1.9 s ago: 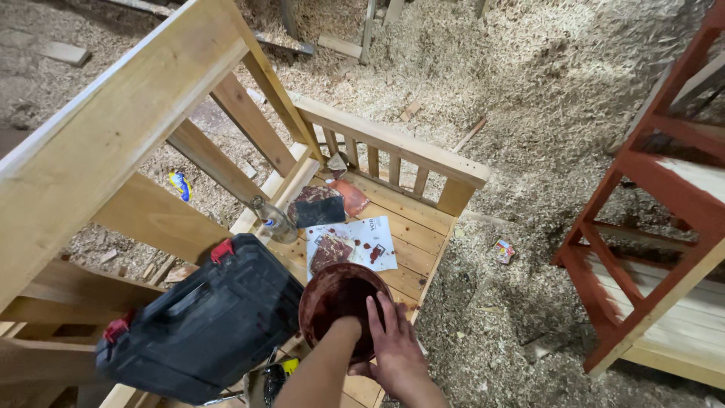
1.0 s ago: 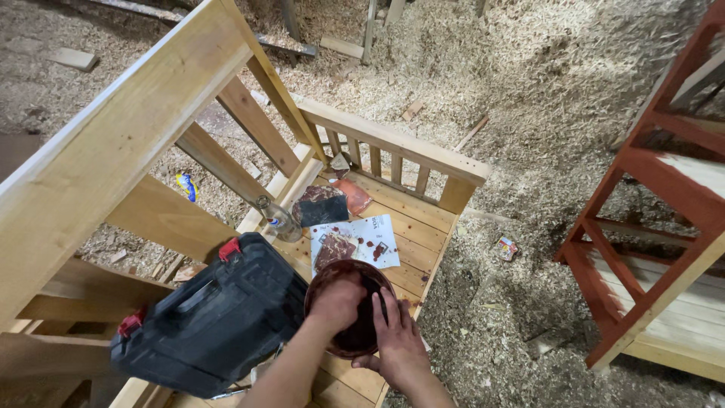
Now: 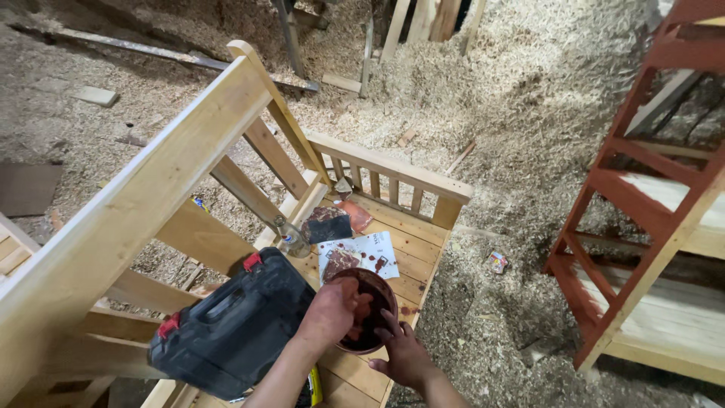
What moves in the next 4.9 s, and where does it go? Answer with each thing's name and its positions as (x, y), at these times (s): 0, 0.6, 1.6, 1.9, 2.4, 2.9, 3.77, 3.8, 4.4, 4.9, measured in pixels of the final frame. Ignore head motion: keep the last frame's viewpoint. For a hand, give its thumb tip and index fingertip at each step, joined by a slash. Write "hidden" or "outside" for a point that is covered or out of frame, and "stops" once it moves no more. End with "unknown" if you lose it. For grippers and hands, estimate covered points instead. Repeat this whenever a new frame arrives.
red-brown stained rag: (359, 309) (366, 302) (359, 291) (363, 278) (372, 294) (365, 305) (366, 327) (366, 325) (365, 317) (363, 320)
left hand: (353, 303)/(357, 302) (366, 306)/(373, 301) (367, 283)/(359, 275) (372, 268)/(353, 262) (354, 300)/(349, 284) (353, 320)/(361, 297) (366, 335)/(371, 306) (361, 332)/(367, 302) (355, 291)/(354, 291) (355, 296)/(365, 290)
right hand: (370, 367)/(376, 329) (377, 379)/(382, 344) (351, 333)/(360, 285) (355, 312)/(366, 289) (383, 290)/(383, 273) (375, 310)/(374, 288) (376, 291)/(364, 294) (377, 291)/(367, 293) (377, 294)/(378, 296) (369, 298)/(382, 295)

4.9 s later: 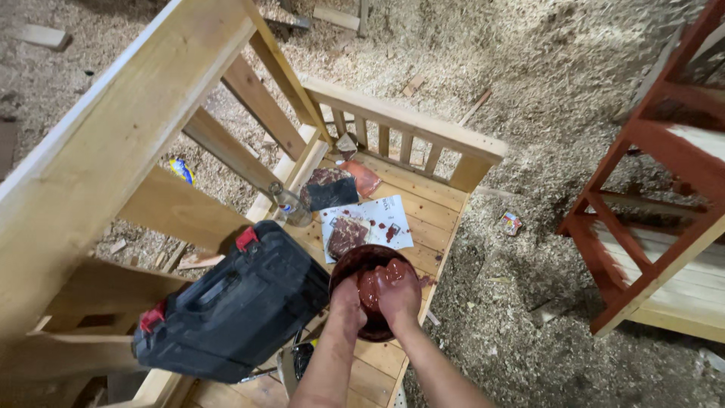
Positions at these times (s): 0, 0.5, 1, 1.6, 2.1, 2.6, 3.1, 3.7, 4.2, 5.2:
red-brown stained rag: (372, 290) (376, 292) (377, 288) (373, 284) (377, 300) (376, 291) (372, 299) (371, 308) (365, 302) (562, 316)
left hand: (362, 265)/(372, 258) (369, 269)/(384, 268) (382, 267)/(396, 275) (336, 266)/(359, 257) (363, 279)/(357, 277) (362, 279)/(375, 270) (363, 277)/(385, 272) (372, 282)/(394, 286) (354, 273)/(377, 271) (544, 274)/(562, 286)
right hand: (378, 268)/(392, 263) (375, 271)/(386, 259) (370, 279)/(376, 262) (398, 263)/(397, 267) (382, 273)/(390, 275) (377, 273)/(390, 258) (369, 281)/(374, 267) (369, 293)/(371, 290) (360, 301)/(360, 283) (568, 325)/(588, 308)

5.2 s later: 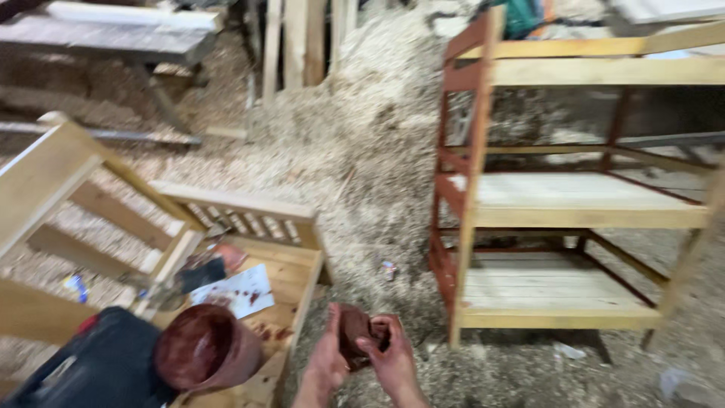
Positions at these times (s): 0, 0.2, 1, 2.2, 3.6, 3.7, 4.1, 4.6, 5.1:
red-brown stained rag: (356, 335) (437, 334) (651, 337) (617, 228) outside outside outside outside outside
left hand: (333, 304)/(360, 313) (422, 301)/(436, 311) (653, 289)/(614, 256) (593, 186)/(593, 193) (668, 166)/(672, 154) (670, 169)/(672, 159) (650, 141)/(623, 133) (692, 164)/(662, 162) outside/(702, 188)
right hand: (359, 342)/(372, 324) (440, 332)/(456, 311) (676, 332)/(681, 331) (666, 202)/(685, 226) outside outside outside outside outside

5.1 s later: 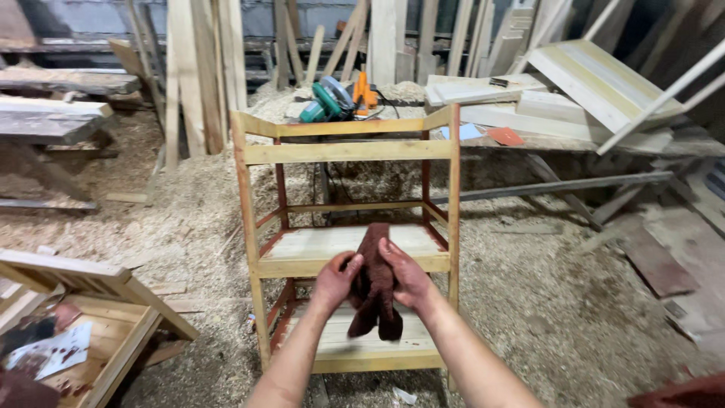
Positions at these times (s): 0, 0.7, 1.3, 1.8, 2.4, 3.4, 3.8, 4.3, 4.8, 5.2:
red-brown stained rag: (375, 283) (380, 269) (372, 264) (360, 254) (365, 246) (349, 280) (356, 268) (377, 281) (376, 286) (361, 324)
left hand: (365, 252)/(357, 247) (349, 240)/(352, 243) (293, 237)/(303, 237) (298, 211)/(295, 199) (315, 232)/(302, 222) (308, 235)/(300, 232) (332, 248)/(328, 253) (374, 267)/(370, 254) (325, 275)/(337, 272) (312, 304)/(352, 297)
right hand: (382, 238)/(366, 236) (421, 240)/(411, 227) (422, 241)/(418, 221) (423, 211)/(424, 190) (405, 250)/(411, 220) (398, 267)/(373, 263) (383, 256)/(367, 239) (382, 251)/(370, 249) (376, 273)/(366, 257) (344, 306)/(339, 288)

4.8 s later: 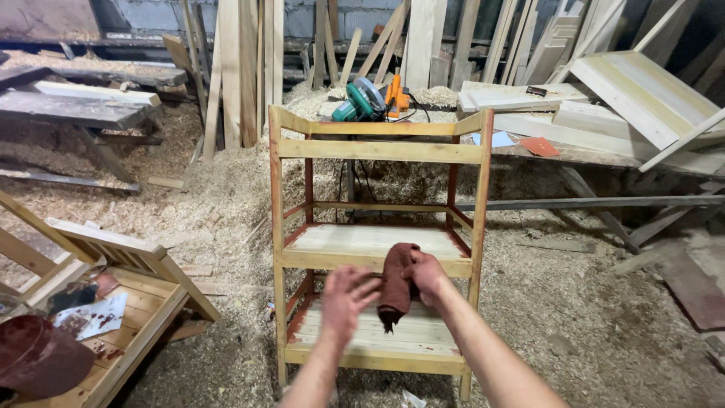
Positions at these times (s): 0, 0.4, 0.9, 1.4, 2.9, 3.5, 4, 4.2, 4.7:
red-brown stained rag: (398, 283) (380, 320) (363, 324) (343, 317) (290, 323) (286, 335) (291, 336) (295, 341) (283, 325)
left hand: (349, 267)/(361, 266) (335, 294)/(373, 292) (338, 296)/(359, 294) (321, 289)/(339, 295) (268, 313)/(263, 307) (265, 313)/(267, 311) (263, 315)/(265, 315) (263, 315)/(264, 315) (268, 315)/(256, 305)
right hand: (399, 271)/(390, 254) (365, 300)/(361, 282) (363, 310)/(371, 288) (328, 311)/(342, 302) (285, 322)/(286, 316) (285, 331)/(281, 331) (290, 328)/(286, 325) (294, 331)/(286, 330) (279, 322)/(289, 306)

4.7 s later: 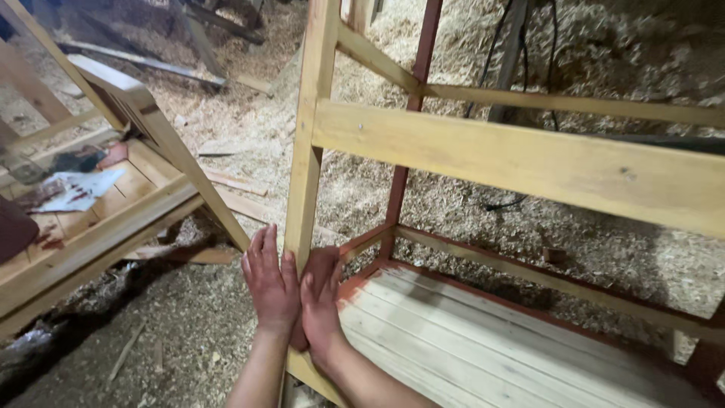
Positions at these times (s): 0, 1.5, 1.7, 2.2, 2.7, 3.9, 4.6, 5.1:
red-brown stained rag: (317, 283) (388, 250) (393, 268) (393, 250) (388, 266) (403, 266) (424, 220) (392, 254)
left hand: (288, 253)/(271, 228) (334, 286)/(331, 267) (333, 284)/(331, 266) (330, 283)/(328, 268) (329, 281)/(328, 264) (333, 283)/(329, 270) stops
right hand: (307, 273)/(340, 253) (389, 227)/(386, 242) (397, 238)/(395, 245) (387, 226)/(386, 230) (380, 258)/(381, 254) (399, 243)/(394, 249) (423, 191)/(415, 194) (387, 234)/(386, 234)

